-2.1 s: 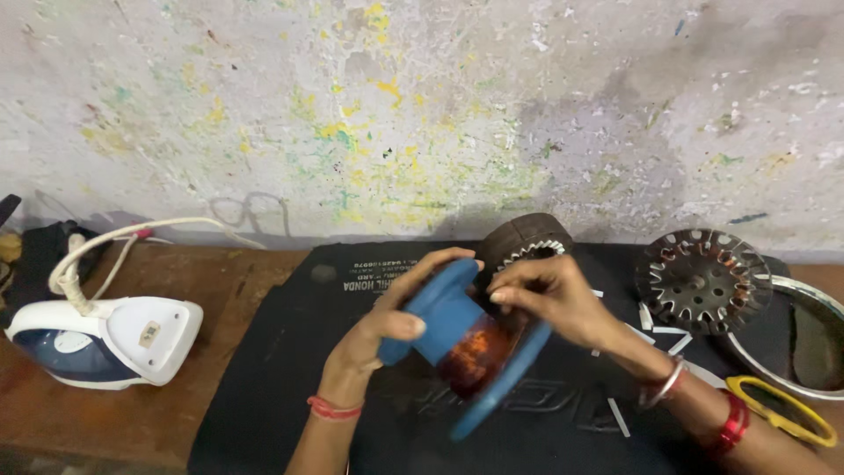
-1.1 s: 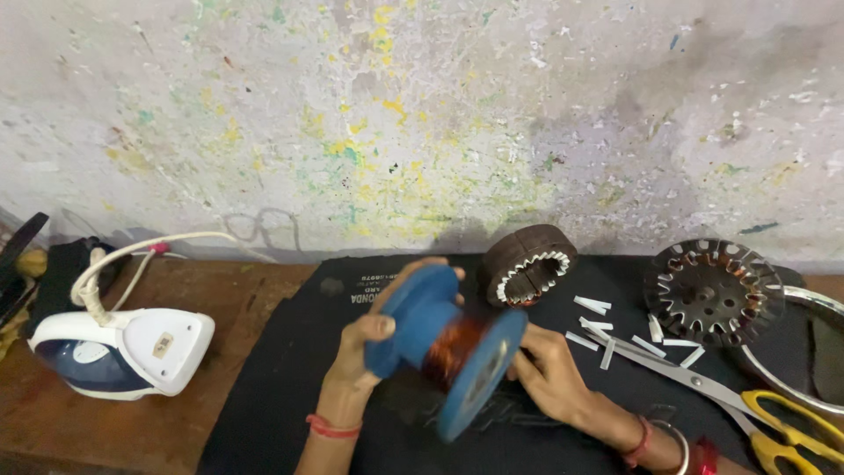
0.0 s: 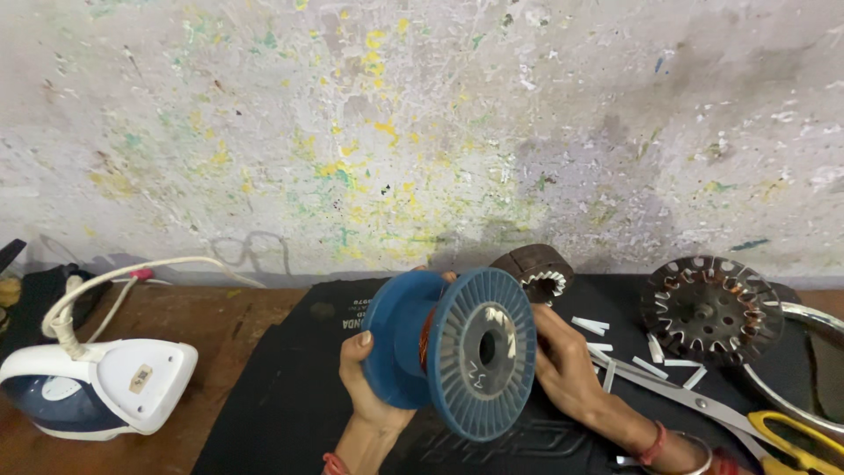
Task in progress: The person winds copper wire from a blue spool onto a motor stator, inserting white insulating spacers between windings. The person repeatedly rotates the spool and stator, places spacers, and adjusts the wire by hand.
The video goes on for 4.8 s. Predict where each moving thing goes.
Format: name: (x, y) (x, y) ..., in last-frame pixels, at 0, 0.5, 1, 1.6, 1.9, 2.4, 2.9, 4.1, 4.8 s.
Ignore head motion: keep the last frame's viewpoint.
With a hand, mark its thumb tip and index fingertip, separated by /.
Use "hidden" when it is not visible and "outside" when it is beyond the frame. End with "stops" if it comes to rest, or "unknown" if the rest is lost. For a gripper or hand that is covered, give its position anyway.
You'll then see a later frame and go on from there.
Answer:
blue spool of copper wire: (448, 350) (439, 343) (434, 341) (425, 335) (435, 372) (451, 372) (363, 312) (455, 377) (446, 357)
left hand: (365, 333)/(420, 290) (350, 324)/(404, 290) (349, 325)/(404, 282) (353, 328)/(395, 285) (366, 346)/(412, 306) (389, 336)/(435, 312) (319, 327)/(313, 273) (411, 350)/(448, 304) (378, 326)/(431, 299)
right hand: (523, 342)/(513, 315) (571, 283)/(584, 238) (554, 299)/(567, 257) (552, 303)/(585, 270) (511, 364)/(506, 324) (509, 365)/(528, 293) (484, 413)/(482, 399) (524, 367)/(503, 336) (507, 367)/(503, 311)

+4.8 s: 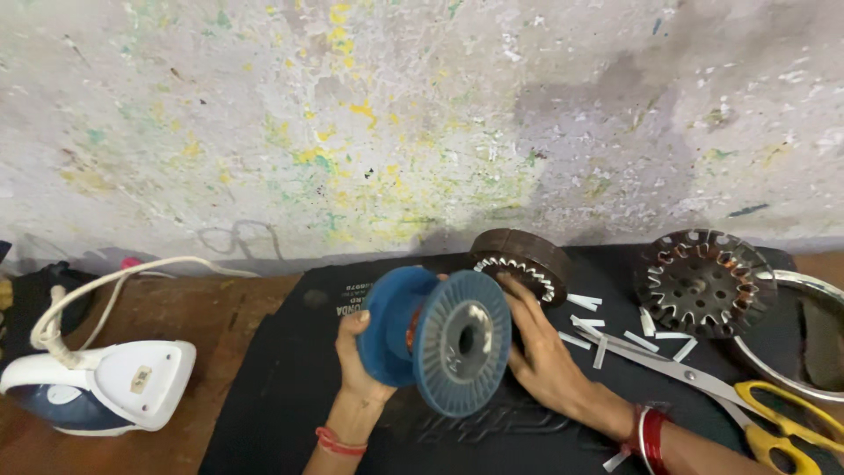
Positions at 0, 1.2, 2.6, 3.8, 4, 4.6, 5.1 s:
blue spool of copper wire: (435, 338) (451, 354) (456, 346) (444, 375) (460, 382) (431, 384) (408, 308)
left hand: (363, 311)/(418, 280) (467, 402)/(452, 303) (457, 371)/(426, 280) (399, 361)/(439, 297) (422, 374)/(453, 308) (351, 376)/(433, 299) (404, 350)/(326, 278)
right hand: (498, 343)/(492, 287) (496, 357)/(494, 343) (487, 334)/(512, 268) (541, 329)/(484, 291) (539, 311)/(506, 276) (498, 335)/(482, 319) (468, 366)/(461, 346)

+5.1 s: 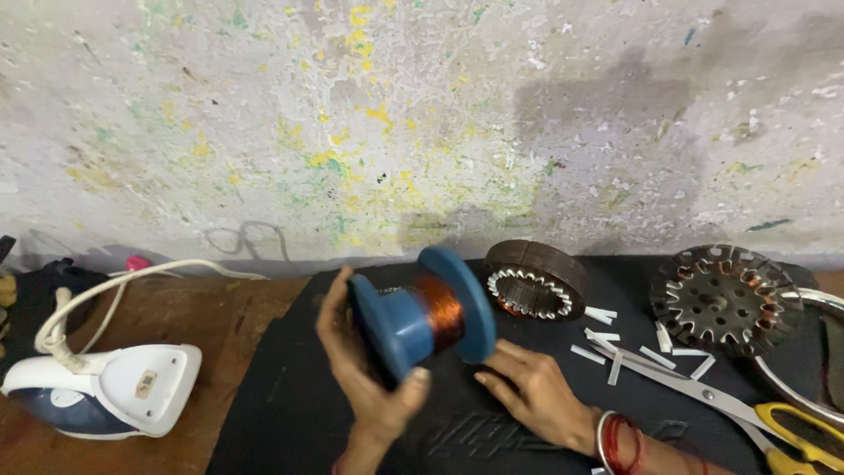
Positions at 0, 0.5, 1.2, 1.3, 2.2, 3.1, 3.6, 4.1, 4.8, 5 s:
blue spool of copper wire: (422, 318) (449, 329) (446, 329) (442, 332) (454, 337) (410, 326) (422, 316) (421, 338) (398, 316) (396, 361)
left hand: (418, 362)/(338, 285) (490, 378)/(461, 329) (485, 373)/(444, 302) (485, 376)/(445, 298) (495, 375)/(455, 287) (314, 332)/(365, 292) (458, 356)/(366, 298) (365, 345)/(382, 287) (436, 337)/(378, 275) (437, 371)/(392, 290)
right hand: (479, 377)/(472, 356) (499, 367)/(495, 355) (501, 356)/(509, 336) (509, 353)/(513, 341) (516, 347)/(532, 284) (491, 368)/(484, 343) (494, 374)/(485, 360) (494, 352)/(492, 292) (479, 391)/(473, 376) (482, 387)/(480, 374)

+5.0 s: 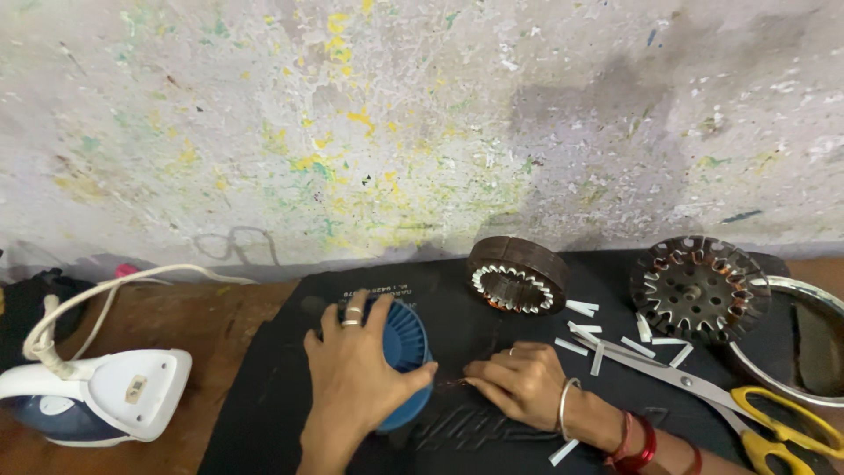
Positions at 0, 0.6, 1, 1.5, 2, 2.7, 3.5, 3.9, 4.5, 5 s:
blue spool of copper wire: (385, 359) (403, 363) stops
left hand: (427, 368)/(381, 290) (477, 345)/(469, 338) (481, 348)/(479, 344) (468, 304)/(467, 311) (460, 293)/(461, 301) (471, 297)/(473, 294) (473, 327)/(472, 324) (470, 321)/(469, 323) (478, 354)/(478, 347) (482, 327)/(483, 318)
right hand: (472, 384)/(470, 371) (522, 312)/(521, 304) (519, 315)/(513, 303) (507, 341)/(503, 335) (531, 333)/(524, 324) (486, 338)/(479, 337) (512, 314)/(510, 316) (524, 306)/(521, 307) (528, 304)/(525, 304) (501, 339)/(498, 333)

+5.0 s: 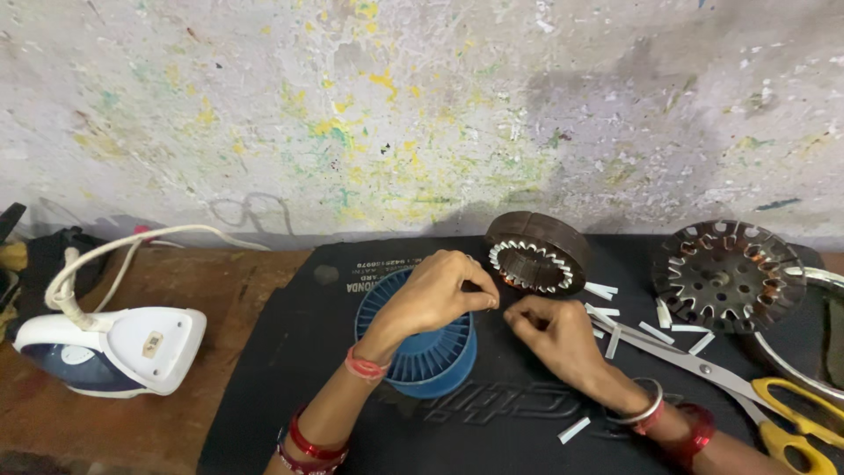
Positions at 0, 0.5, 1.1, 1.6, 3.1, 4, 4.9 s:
blue spool of copper wire: (417, 336) (417, 336) (417, 336) (417, 336) (417, 336) (420, 335) (430, 369)
left hand: (493, 304)/(494, 295) (489, 310)/(493, 298) (494, 323)/(488, 321) (489, 320)/(486, 320) (473, 310)/(488, 296) (431, 361)/(445, 270) (414, 387)/(442, 296)
right hand: (511, 317)/(508, 312) (505, 325)/(498, 299) (518, 305)/(509, 311) (520, 300)/(512, 311) (546, 279)/(544, 270) (544, 277)/(544, 269) (508, 348)/(510, 340)

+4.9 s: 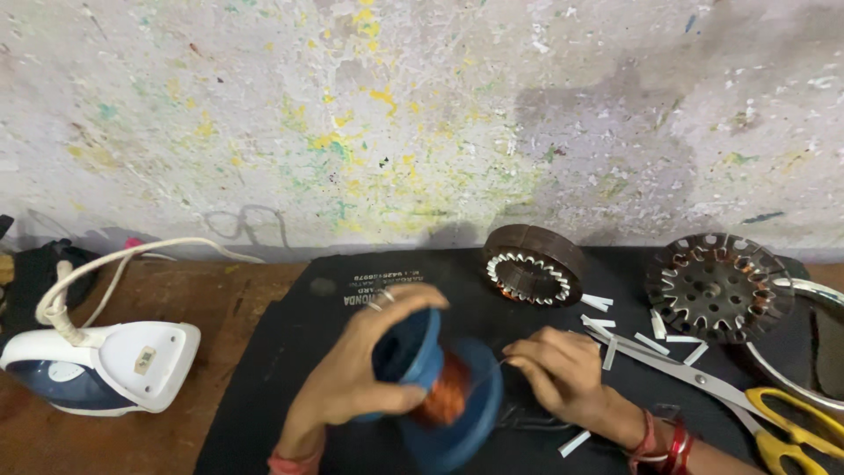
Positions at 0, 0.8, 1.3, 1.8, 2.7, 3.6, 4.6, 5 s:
blue spool of copper wire: (435, 383) (449, 368) (463, 369) (402, 301) (459, 330) (421, 305) (463, 322) (463, 320)
left hand: (417, 401)/(444, 309) (450, 390)/(449, 298) (424, 333)/(465, 291) (312, 304)/(357, 263) (470, 366)/(446, 278) (328, 290)/(382, 253) (497, 376)/(450, 321) (508, 375)/(477, 327)
right hand: (508, 361)/(510, 352) (503, 359)/(503, 348) (515, 327)/(503, 301) (488, 380)/(476, 357) (524, 336)/(515, 325) (495, 355)/(490, 325) (497, 358)/(490, 344) (504, 344)/(497, 310)

